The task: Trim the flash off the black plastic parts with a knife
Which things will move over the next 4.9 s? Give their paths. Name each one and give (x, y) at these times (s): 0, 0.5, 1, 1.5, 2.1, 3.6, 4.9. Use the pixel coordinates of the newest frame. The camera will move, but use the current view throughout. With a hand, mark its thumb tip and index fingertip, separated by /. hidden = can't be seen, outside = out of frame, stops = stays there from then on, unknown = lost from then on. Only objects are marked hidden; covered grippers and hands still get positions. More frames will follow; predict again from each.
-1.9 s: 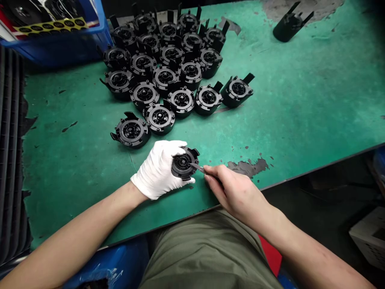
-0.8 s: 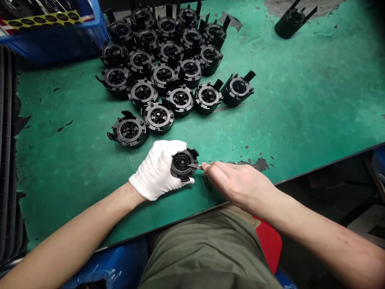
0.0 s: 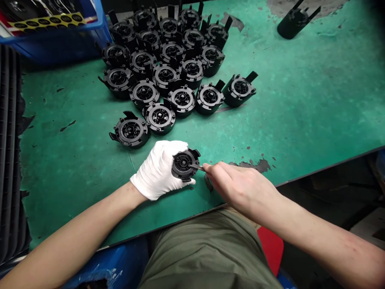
round black plastic part: (185, 164) (185, 164) (185, 168) (184, 173) stops
slim metal trimming knife: (203, 169) (201, 170) (212, 171) (200, 171) (198, 171) stops
left hand: (201, 187)/(190, 148) (202, 187)/(190, 149) (189, 184)/(192, 149) (185, 191)/(197, 149) (189, 190)/(196, 147) (188, 189)/(197, 147) (188, 188)/(198, 150)
right hand: (211, 177)/(211, 176) (216, 179)/(207, 176) (222, 178)/(214, 170) (209, 172)/(204, 171) (204, 172)/(204, 170) (212, 172)/(204, 173) (208, 171)/(201, 173)

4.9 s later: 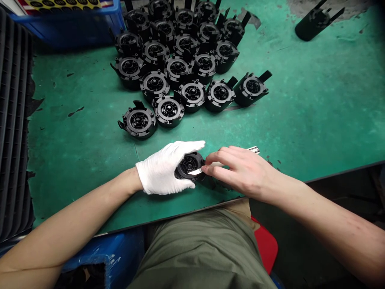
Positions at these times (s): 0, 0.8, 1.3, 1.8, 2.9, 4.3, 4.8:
slim metal trimming knife: (203, 169) (226, 161) (224, 157) (229, 158) (206, 156) (198, 160) (204, 158)
left hand: (192, 183)/(206, 145) (193, 185)/(205, 144) (196, 190)/(197, 139) (194, 189)/(198, 141) (194, 189)/(198, 142) (186, 176)/(193, 146) unknown
right hand: (214, 168)/(206, 169) (231, 163)/(227, 158) (223, 160)/(221, 157) (229, 164)/(225, 159) (213, 156)/(204, 152) (214, 162)/(202, 156) (220, 165)/(205, 158)

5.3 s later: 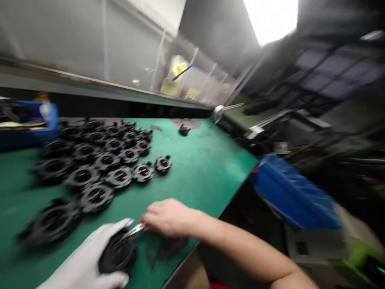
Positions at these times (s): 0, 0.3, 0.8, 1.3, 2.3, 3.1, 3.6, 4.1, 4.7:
slim metal trimming knife: (140, 228) (137, 226) (134, 228) (135, 229) (139, 230) (140, 234) (149, 254) (131, 255) (132, 253)
right hand: (143, 234)/(145, 226) (142, 226)/(141, 220) (138, 227)/(141, 222) (143, 223)/(144, 224) (151, 227)/(150, 230) (147, 236)/(148, 233) (155, 264)/(140, 241) (146, 268)/(134, 254) (148, 260)/(136, 250)

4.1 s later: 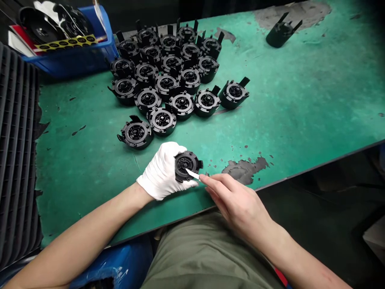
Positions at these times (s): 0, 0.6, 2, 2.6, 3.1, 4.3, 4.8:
slim metal trimming knife: (199, 177) (200, 175) (218, 161) (204, 159) (204, 161) (207, 166) (207, 167)
left hand: (201, 184)/(188, 156) (202, 182)/(188, 162) (193, 188)/(196, 147) (194, 192)/(197, 148) (195, 189)/(197, 150) stops
right hand: (213, 190)/(202, 176) (216, 186)/(203, 174) (227, 169)/(216, 160) (210, 160)/(207, 156) (218, 160)/(207, 158) (220, 170)/(211, 162) (220, 171)/(211, 163)

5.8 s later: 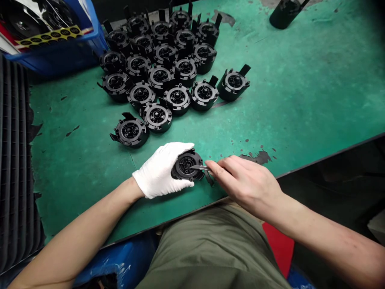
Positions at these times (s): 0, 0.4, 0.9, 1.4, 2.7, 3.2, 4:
slim metal trimming knife: (205, 168) (205, 170) (218, 152) (216, 161) (203, 177) (208, 167) (206, 164)
left hand: (193, 185)/(195, 146) (193, 185)/(194, 146) (192, 181)/(191, 143) (193, 194)/(186, 141) (197, 195)/(192, 152) (195, 194)/(191, 149) (196, 195)/(193, 148)
right hand: (219, 171)/(210, 161) (221, 173)/(207, 164) (222, 160)/(215, 150) (218, 169)/(209, 161) (206, 177)/(199, 171) (216, 169)/(207, 157) (218, 162)/(207, 158)

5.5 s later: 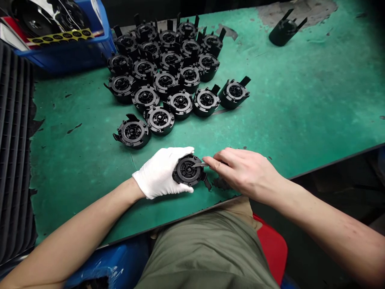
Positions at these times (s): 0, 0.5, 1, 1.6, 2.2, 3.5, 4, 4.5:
round black plastic part: (189, 170) (189, 170) (189, 170) (189, 170) (184, 161) (187, 169) stops
slim metal trimming knife: (204, 165) (205, 165) (205, 166) (205, 166) (222, 163) (204, 167) (204, 171) (203, 171)
left hand: (193, 193)/(195, 151) (193, 193)/(194, 151) (194, 193)/(195, 151) (193, 192)/(195, 152) (195, 184)/(186, 143) (195, 190)/(183, 162) (195, 191)/(182, 162) (195, 192)/(181, 165)
right hand: (219, 164)/(208, 161) (220, 166)/(209, 162) (220, 166)/(208, 161) (219, 167)/(207, 161) (223, 170)/(215, 159) (218, 170)/(207, 163) (216, 176)/(207, 166) (218, 175)/(207, 167)

